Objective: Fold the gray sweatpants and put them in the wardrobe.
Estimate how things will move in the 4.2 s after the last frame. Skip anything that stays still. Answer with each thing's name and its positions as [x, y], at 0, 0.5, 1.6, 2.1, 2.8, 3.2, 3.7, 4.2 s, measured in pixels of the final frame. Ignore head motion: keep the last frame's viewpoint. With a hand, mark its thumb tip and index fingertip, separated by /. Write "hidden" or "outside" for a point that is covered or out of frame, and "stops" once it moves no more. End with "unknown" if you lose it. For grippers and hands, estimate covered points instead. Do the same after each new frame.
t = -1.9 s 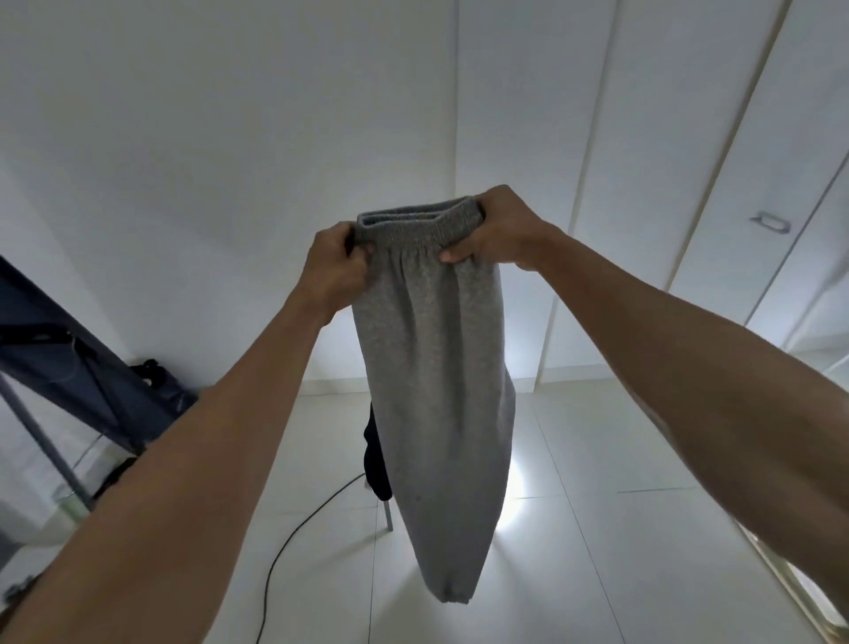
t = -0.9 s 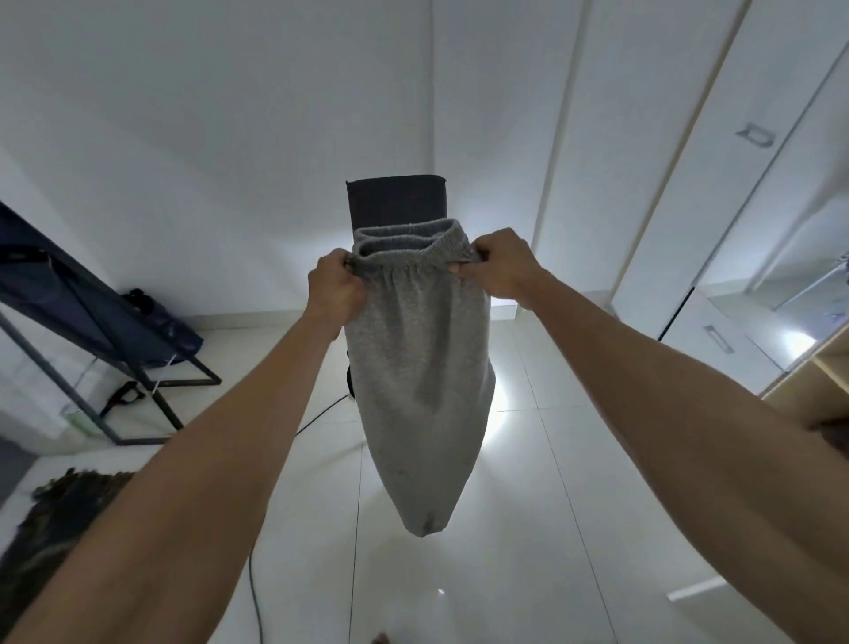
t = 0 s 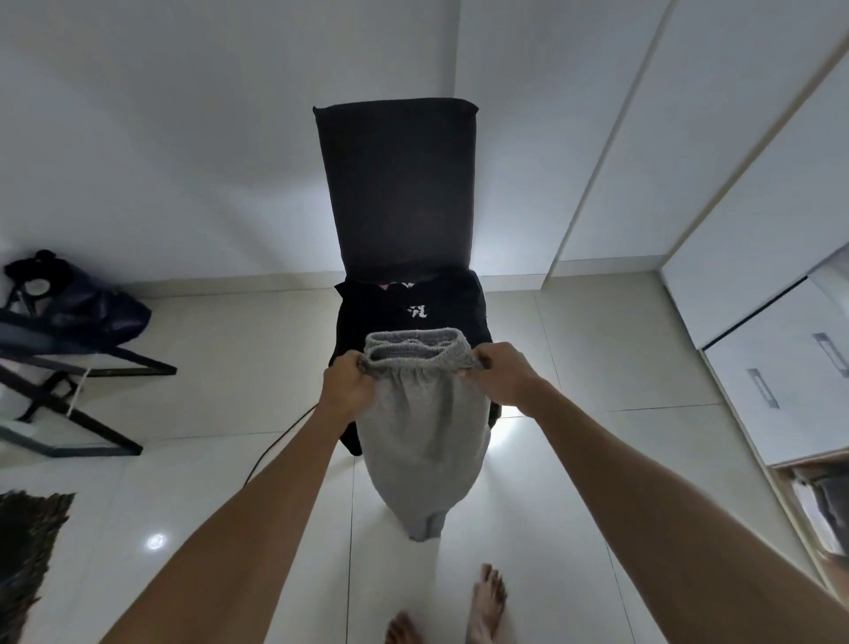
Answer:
gray sweatpants: [423, 432] [417, 338] [419, 355] [412, 368] [412, 374] [413, 382] [412, 410] [415, 479]
left hand: [362, 374]/[369, 368] [377, 278]/[378, 281] [379, 382]/[372, 391] [365, 406]/[359, 412] [377, 415]/[373, 414] [386, 437]/[374, 435] [388, 497]/[387, 492] [396, 597]/[399, 593]
right hand: [463, 372]/[470, 377] [441, 269]/[443, 278] [450, 345]/[466, 341] [450, 379]/[473, 374] [442, 418]/[453, 421] [435, 445]/[441, 440] [435, 484]/[437, 482] [440, 583]/[443, 576]

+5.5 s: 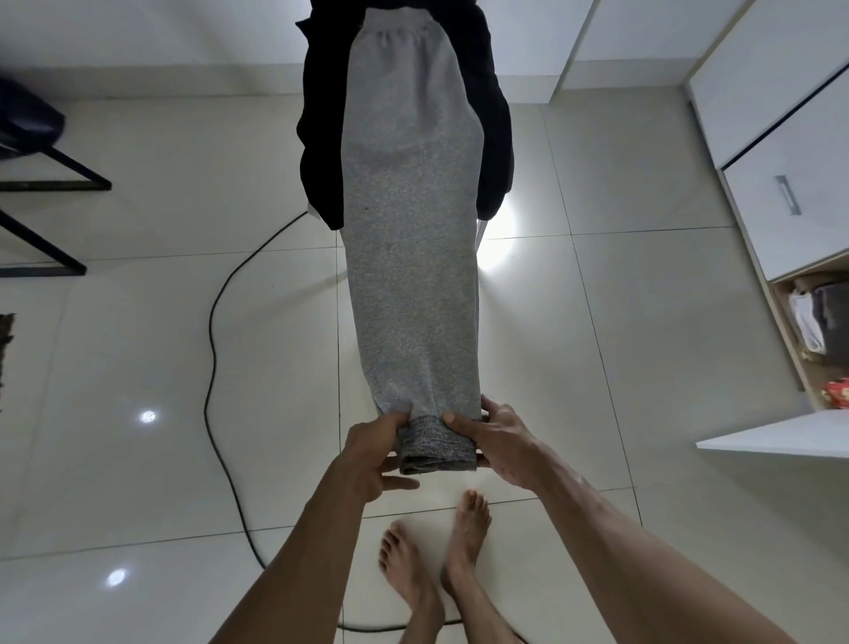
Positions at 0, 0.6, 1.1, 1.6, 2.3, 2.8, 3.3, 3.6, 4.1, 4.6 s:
gray sweatpants: [411, 239] [411, 208] [425, 74] [420, 46] [409, 98] [404, 89] [409, 108] [409, 116] [414, 89] outside
left hand: [416, 414]/[418, 435] [394, 375]/[390, 350] [426, 148]/[416, 151] outside/[394, 4] [383, 18]/[375, 40] [376, 107]/[363, 127] [379, 169]/[368, 184] [366, 197]/[358, 201] [354, 162]/[337, 149] [356, 20]/[352, 11]
right hand: [442, 419]/[445, 404] [457, 376]/[472, 358] [466, 138]/[467, 130] outside/[437, 3] [414, 25]/[418, 41] [439, 94]/[449, 102] [449, 182]/[459, 200] [459, 193]/[464, 207] [477, 150]/[484, 139] [469, 17]/[471, 11]

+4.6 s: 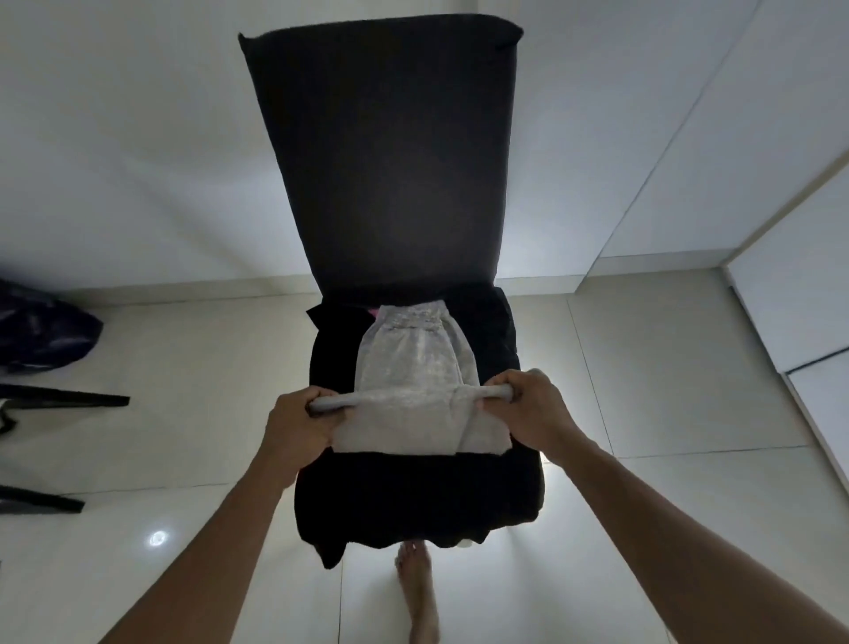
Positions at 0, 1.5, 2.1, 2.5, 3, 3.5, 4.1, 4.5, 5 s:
gray sweatpants: [415, 385] [420, 332] [416, 338] [416, 331] [615, 297] outside outside outside outside
left hand: [350, 416]/[346, 408] [345, 328]/[343, 355] [365, 321]/[358, 354] [374, 312]/[373, 327] [548, 253]/[540, 276] outside outside outside unknown
right hand: [481, 403]/[483, 398] [497, 328]/[501, 344] [466, 328]/[481, 364] [457, 329]/[459, 350] [698, 290]/[659, 323] outside outside outside outside

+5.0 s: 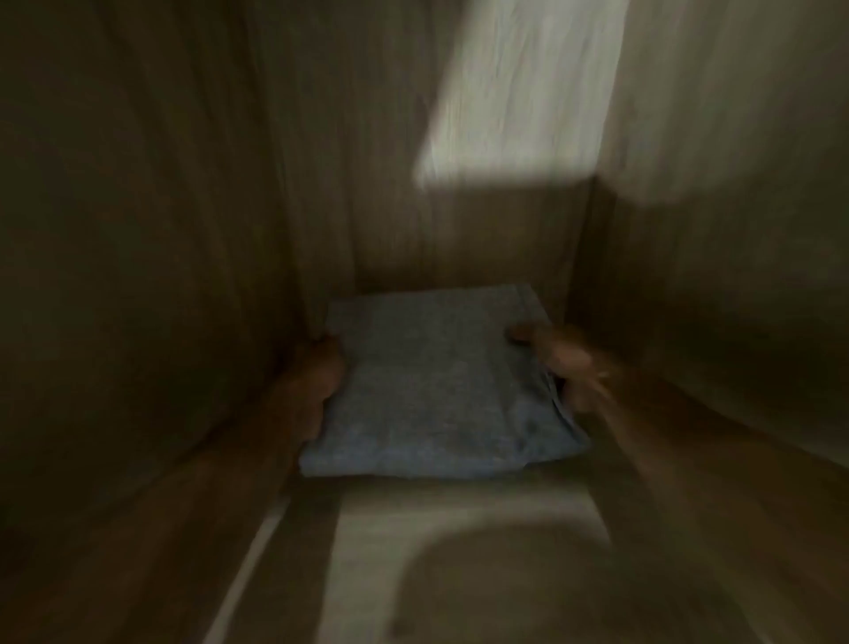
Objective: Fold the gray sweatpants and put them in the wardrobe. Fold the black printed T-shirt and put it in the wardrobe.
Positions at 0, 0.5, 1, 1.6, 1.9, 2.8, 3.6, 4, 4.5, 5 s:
gray sweatpants: [438, 382] [432, 365] [429, 363] [432, 352] [432, 352] hidden hidden hidden hidden hidden
right hand: [496, 329]/[503, 343] [492, 317]/[516, 316] [454, 339]/[464, 320] [497, 450]/[499, 403] unknown

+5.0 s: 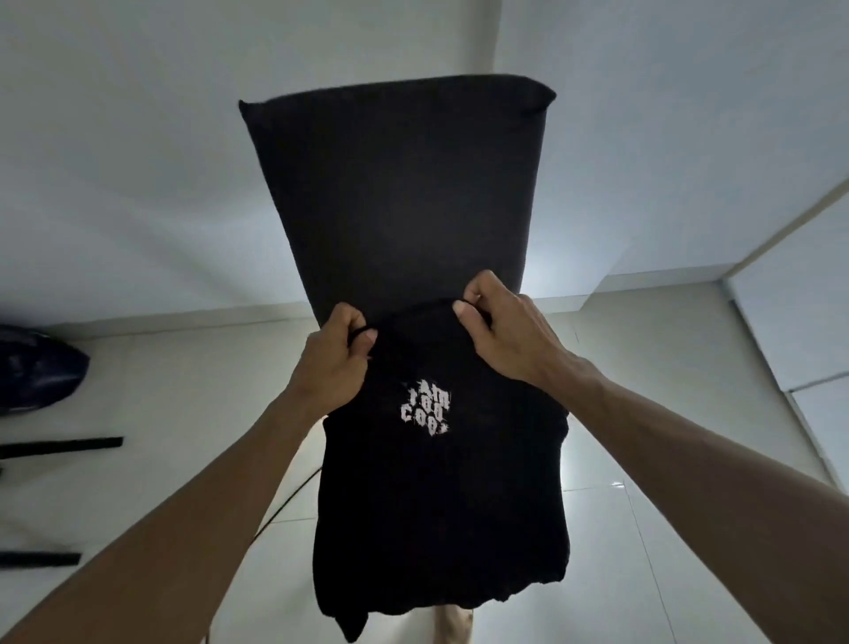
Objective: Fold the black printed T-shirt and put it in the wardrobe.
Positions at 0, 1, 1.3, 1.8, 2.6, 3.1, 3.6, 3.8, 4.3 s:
black T-shirt with cat print: [440, 471] hidden hidden hidden hidden hidden hidden hidden outside

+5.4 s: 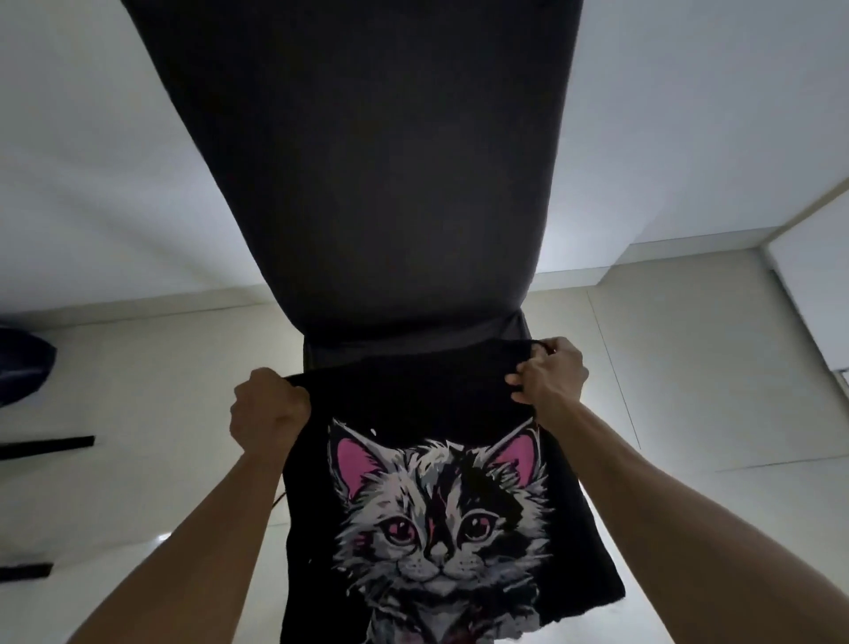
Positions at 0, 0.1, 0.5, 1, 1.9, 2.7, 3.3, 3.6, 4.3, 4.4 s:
black T-shirt with cat print: [438, 505] [438, 500] [433, 500] [430, 495] [430, 495] [420, 496] [434, 504] [453, 494] [462, 481] [465, 483]
left hand: [288, 400]/[278, 400] [301, 398]/[288, 396] [392, 397]/[388, 379] [419, 425]/[426, 385] [284, 577]/[327, 553] [289, 619]/[291, 620] [316, 489]/[324, 495] [402, 456]/[409, 462] [446, 449]/[471, 426] [444, 460]/[460, 432]
right hand: [541, 350]/[535, 343] [526, 359]/[518, 350] [472, 392]/[485, 365] [486, 435]/[518, 413] [270, 632]/[321, 637] outside outside outside [469, 612]/[479, 603] [443, 543]/[472, 533]

